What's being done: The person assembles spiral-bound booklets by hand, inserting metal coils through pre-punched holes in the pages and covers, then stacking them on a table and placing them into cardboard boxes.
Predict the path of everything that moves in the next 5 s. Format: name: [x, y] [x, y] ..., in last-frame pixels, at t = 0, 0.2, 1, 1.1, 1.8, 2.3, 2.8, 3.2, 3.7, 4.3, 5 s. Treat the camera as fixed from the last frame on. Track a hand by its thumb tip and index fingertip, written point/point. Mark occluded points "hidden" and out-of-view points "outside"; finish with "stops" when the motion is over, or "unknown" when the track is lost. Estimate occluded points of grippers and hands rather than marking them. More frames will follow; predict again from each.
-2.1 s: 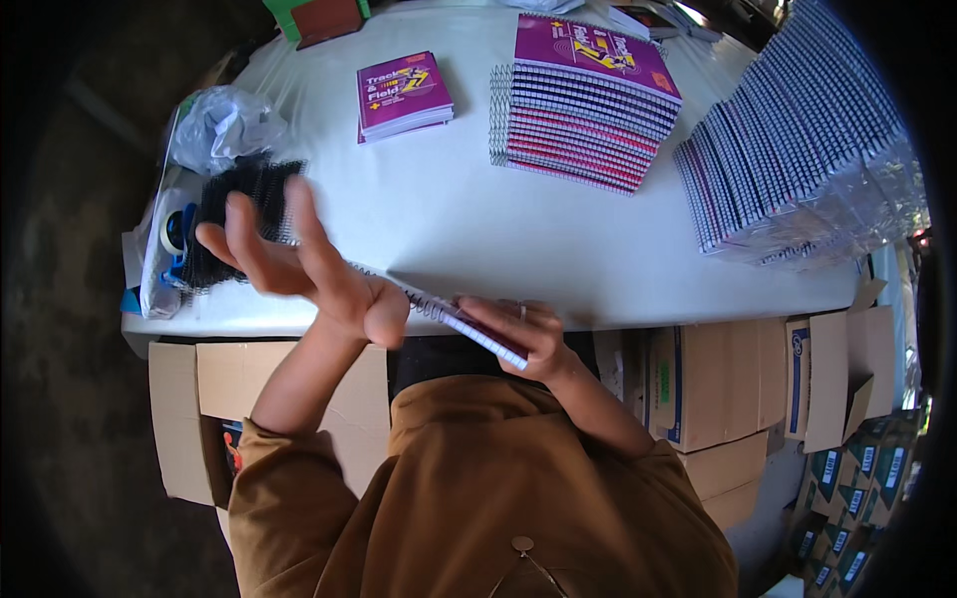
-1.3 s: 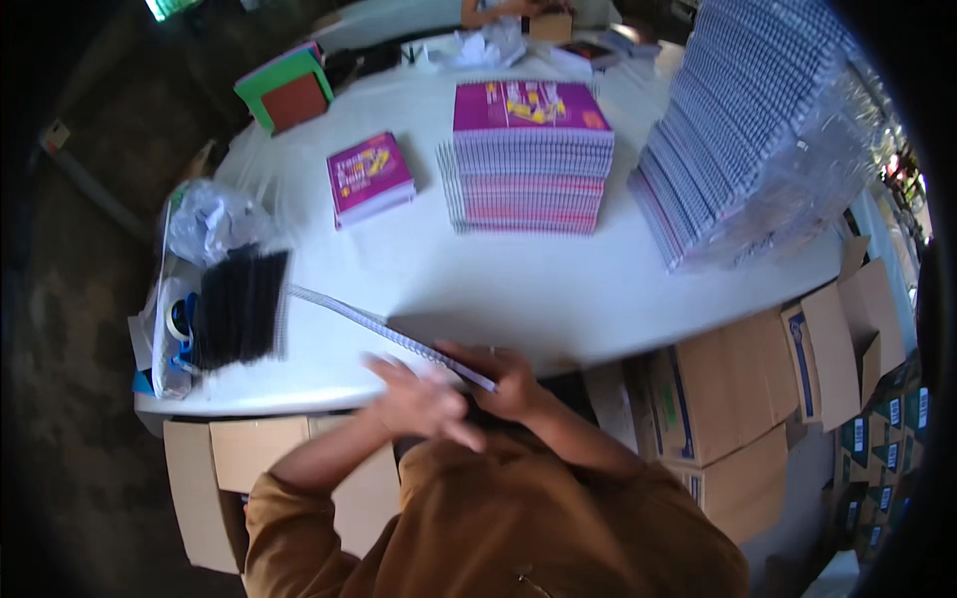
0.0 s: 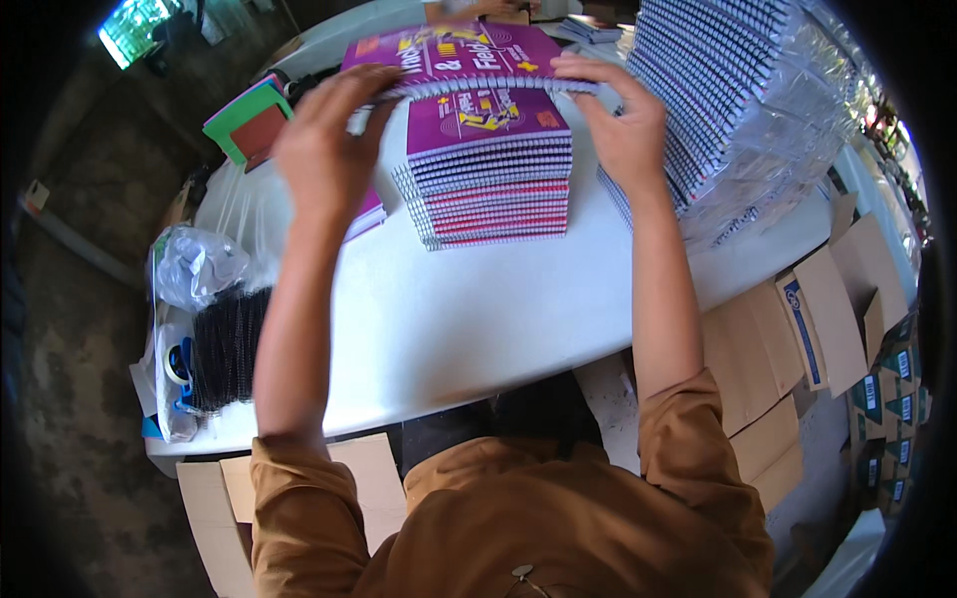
purple Track & Field booklet: [456, 60] [484, 115] [492, 122] [497, 124] [504, 161] [492, 161] stops
stack of purple spiral-bound booklets: [490, 176] [490, 176] [495, 185] [498, 185] [505, 227] stops
purple Track & Field booklet: [365, 209] [365, 209] [365, 209] [365, 209] [365, 209] [332, 198] [382, 395] [437, 334] [432, 338] [446, 334] [443, 333]
metal spiral coil: [478, 85] [490, 140] [491, 151] [494, 152] [499, 202] [482, 200] stops
left hand: [394, 111]/[388, 86] [442, 145]/[424, 126] [387, 187]/[442, 184] [396, 183]/[452, 184] [394, 224]/[462, 231] [330, 240]/[329, 209] [394, 441]/[391, 422] [389, 361]/[385, 339] [284, 325]/[269, 325] [315, 347]/[327, 326] [337, 317]/[349, 348]
right hand: [573, 102]/[560, 76] [555, 135]/[547, 115] [593, 167]/[564, 165] [596, 169]/[568, 167] [620, 236]/[587, 219] [634, 261]/[633, 232] [430, 427]/[402, 391] [471, 348]/[473, 335] [479, 333]/[465, 312] [493, 328]/[482, 304] [492, 332]/[480, 310]

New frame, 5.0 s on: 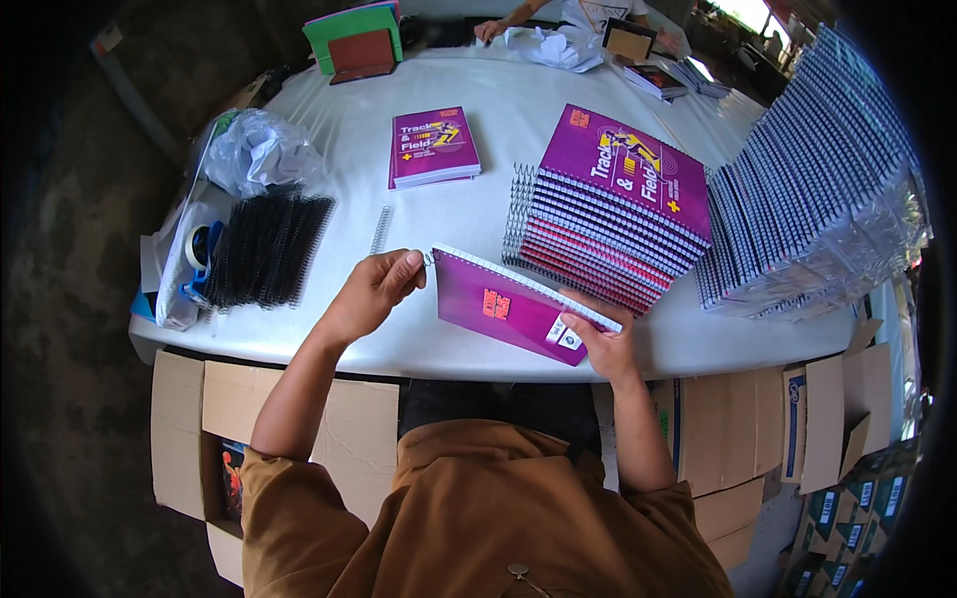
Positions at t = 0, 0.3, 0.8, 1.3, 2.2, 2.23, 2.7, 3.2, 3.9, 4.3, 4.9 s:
purple Track & Field booklet: [517, 305] [515, 310] [511, 323] [510, 330] [501, 330] [501, 332] [503, 324] [487, 335] [484, 352] [483, 365] [477, 369]
metal spiral coil: [389, 275] [375, 305] [392, 258] [390, 271] [378, 292] [378, 293] [368, 247] [388, 277] [381, 294] [380, 308] [408, 323]
left hand: [420, 251]/[416, 288] [412, 243]/[409, 267] [420, 283]/[418, 271] [416, 288]/[412, 275] [410, 301]/[409, 285] [412, 300]/[409, 285] [406, 287]/[405, 266] [458, 360]/[427, 278] [453, 392]/[400, 318] [468, 377]/[416, 302] [473, 403]/[420, 316]
right hand: [565, 320]/[560, 295] [564, 327]/[558, 303] [553, 331]/[546, 307] [548, 336]/[539, 311] [547, 339]/[541, 319] [546, 340]/[541, 320] [547, 337]/[538, 312] [547, 348]/[531, 328] [530, 363]/[520, 343] [512, 371]/[508, 348] [492, 373]/[485, 344]

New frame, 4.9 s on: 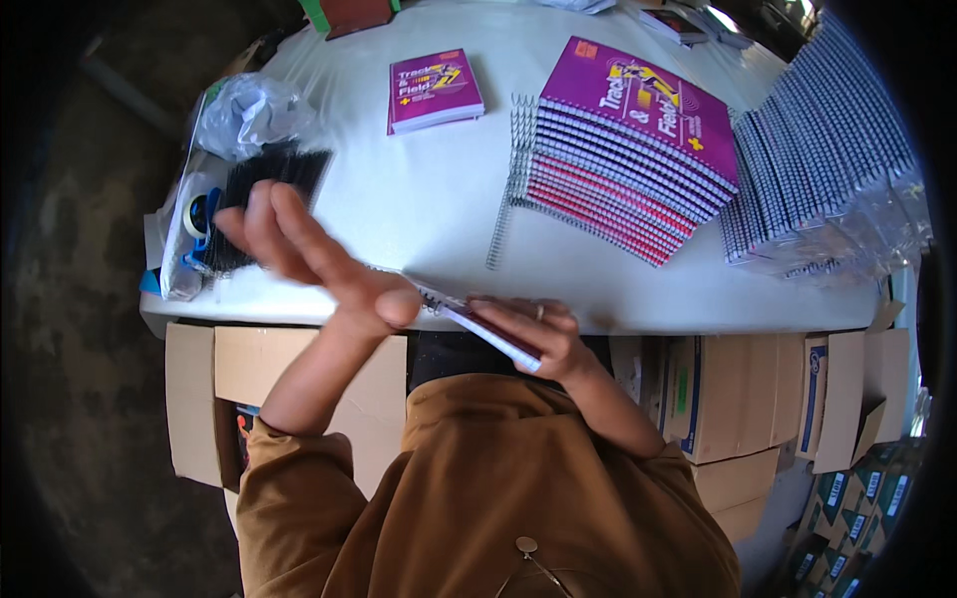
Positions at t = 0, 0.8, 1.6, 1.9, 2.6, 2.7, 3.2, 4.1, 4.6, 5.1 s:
purple Track & Field booklet: [471, 321] [447, 279] [438, 294] [524, 192] [649, 99] [648, 102] [642, 96] stops
purple Track & Field booklet: [434, 87] [434, 87] [434, 87] [434, 87] [434, 87] [434, 87] [431, 123] [433, 83] [422, 85] [425, 200]
metal spiral coil: [381, 274] [408, 254] [432, 264] [538, 119] [665, 66] [666, 70] [658, 62] stops
metal spiral coil: [502, 214] [502, 214] [502, 214] [502, 214] [502, 214] [502, 214] [502, 214] [396, 234] [354, 191] [356, 170]
left hand: [472, 357]/[404, 265] [521, 354]/[416, 295] [512, 298]/[524, 276] [443, 165]/[351, 112] [552, 63]/[528, 61] [527, 56]/[509, 57] [397, 156]/[408, 148] [415, 124]/[414, 115] [404, 121]/[407, 114] [379, 252]/[384, 240]
right hand: [492, 324]/[482, 293] [484, 314]/[473, 276] [482, 295]/[479, 285] [606, 215]/[612, 169] [724, 165]/[725, 152] [726, 175]/[729, 166] [584, 259]/[589, 235] [410, 270]/[402, 247] [392, 241]/[386, 221] [405, 250]/[385, 209]

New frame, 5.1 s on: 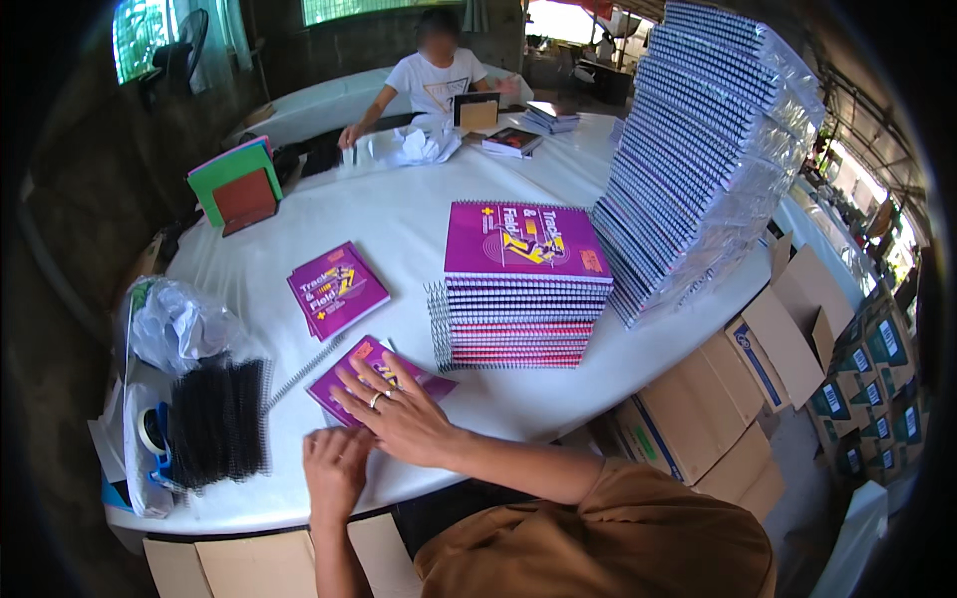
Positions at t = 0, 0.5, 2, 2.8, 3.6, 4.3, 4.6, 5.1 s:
purple Track & Field booklet: [377, 386] [431, 413] [483, 396] [481, 398] [485, 399] [485, 401] [486, 400] [491, 407]
metal spiral coil: [304, 372] [304, 372] [362, 390] [368, 376] stops
metal spiral coil: hidden hidden [337, 431] [337, 431] [361, 399] [371, 391] stops
metal spiral coil: hidden hidden hidden [340, 440] [318, 383] [363, 416] [353, 419] [352, 451]
left hand: [353, 441]/[356, 430] [380, 442]/[356, 420] [380, 364]/[386, 392] [301, 344]/[300, 330] [317, 385]/[322, 374] [374, 391]/[383, 404] [376, 386]/[374, 403] [379, 386]/[371, 393]
right hand: [374, 434]/[347, 403] [465, 401]/[463, 383] [525, 393]/[514, 372] [523, 391]/[512, 371] [521, 397]/[512, 376] [520, 397]/[511, 380] [520, 395]/[512, 377] [533, 399]/[511, 383]

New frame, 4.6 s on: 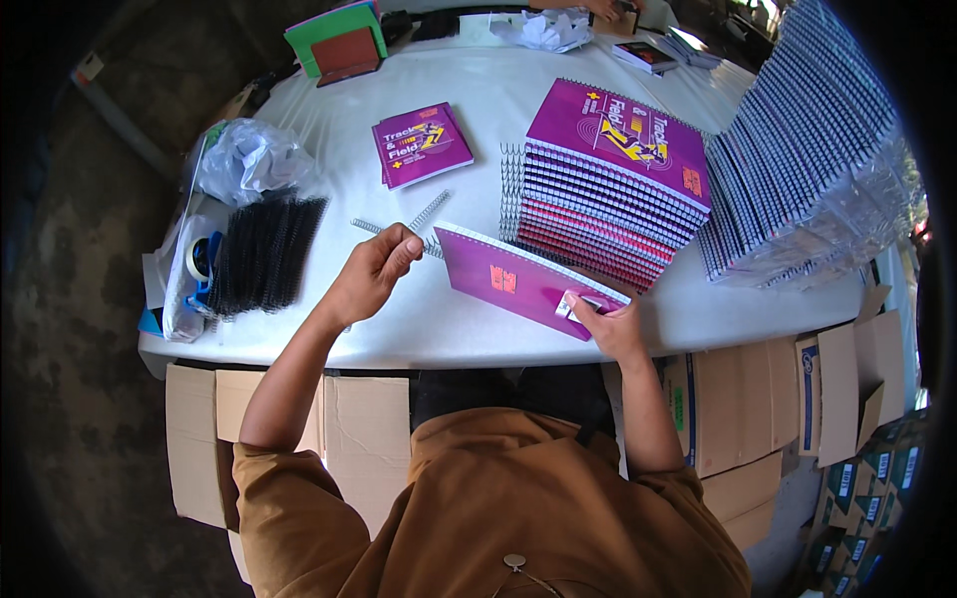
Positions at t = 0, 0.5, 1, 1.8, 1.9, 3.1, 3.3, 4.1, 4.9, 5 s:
purple Track & Field booklet: [523, 283] [524, 292] [517, 302] [506, 313] [507, 313] [511, 312] [511, 314] [512, 314] [504, 323] [502, 322]
metal spiral coil: [381, 266] [365, 297] [383, 264] [389, 271] [390, 272] [391, 274] [386, 277] stops
left hand: [419, 240]/[415, 259] [420, 239]/[411, 245] [418, 263]/[419, 242] [420, 291]/[418, 262] [421, 296]/[419, 259] [404, 280]/[392, 281] [396, 280]/[385, 285] [404, 297]/[418, 252] [413, 298]/[410, 280] [415, 295]/[411, 278]
right hand: [570, 296]/[568, 275] [582, 307]/[564, 280] [562, 309]/[554, 287] [558, 321]/[541, 299] [557, 323]/[541, 301] [559, 317]/[550, 296] [558, 317]/[551, 297] [558, 321]/[548, 298] [549, 334]/[540, 311] [548, 333]/[539, 310]

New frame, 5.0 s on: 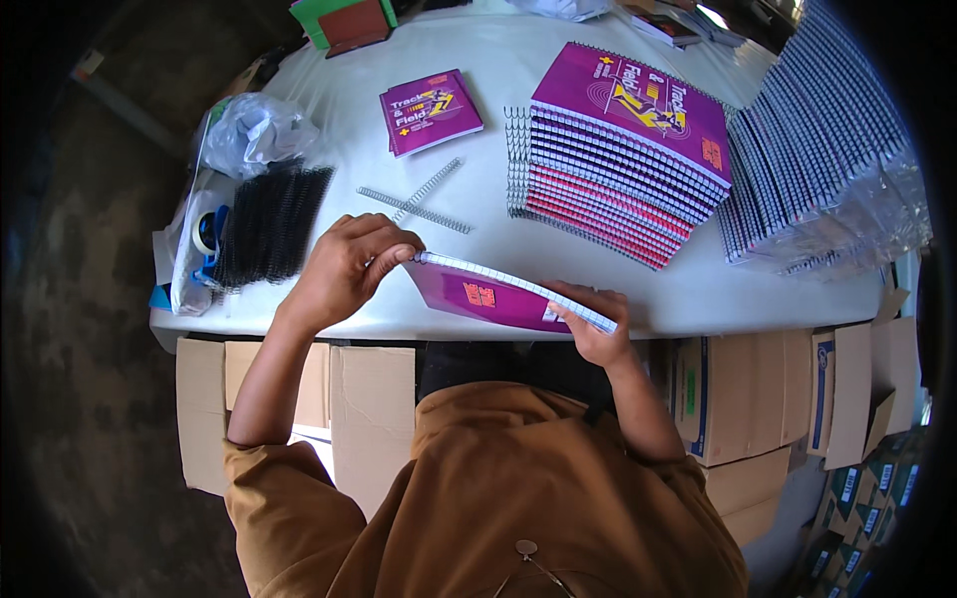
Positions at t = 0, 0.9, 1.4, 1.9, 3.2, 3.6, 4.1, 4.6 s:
purple Track & Field booklet: [504, 295] [497, 314] [490, 304] [500, 315] [462, 285] [456, 291] [439, 298] [644, 44]
metal spiral coil: [377, 254] [355, 257] [380, 249] [389, 254] [420, 256] [421, 264] [429, 278] [633, 93]
left hand: [412, 265]/[407, 248] [441, 308]/[345, 215] [480, 367]/[465, 295] [494, 375]/[451, 292] [530, 399]/[505, 310] [521, 335]/[525, 334] [524, 312]/[541, 288] [546, 86]/[555, 49]
right hand: [552, 307]/[543, 283] [539, 324]/[528, 303] [544, 320]/[531, 300] [525, 328]/[519, 301] [492, 315]/[489, 280] [484, 321]/[479, 283] [499, 312]/[494, 295] [742, 167]/[738, 142]

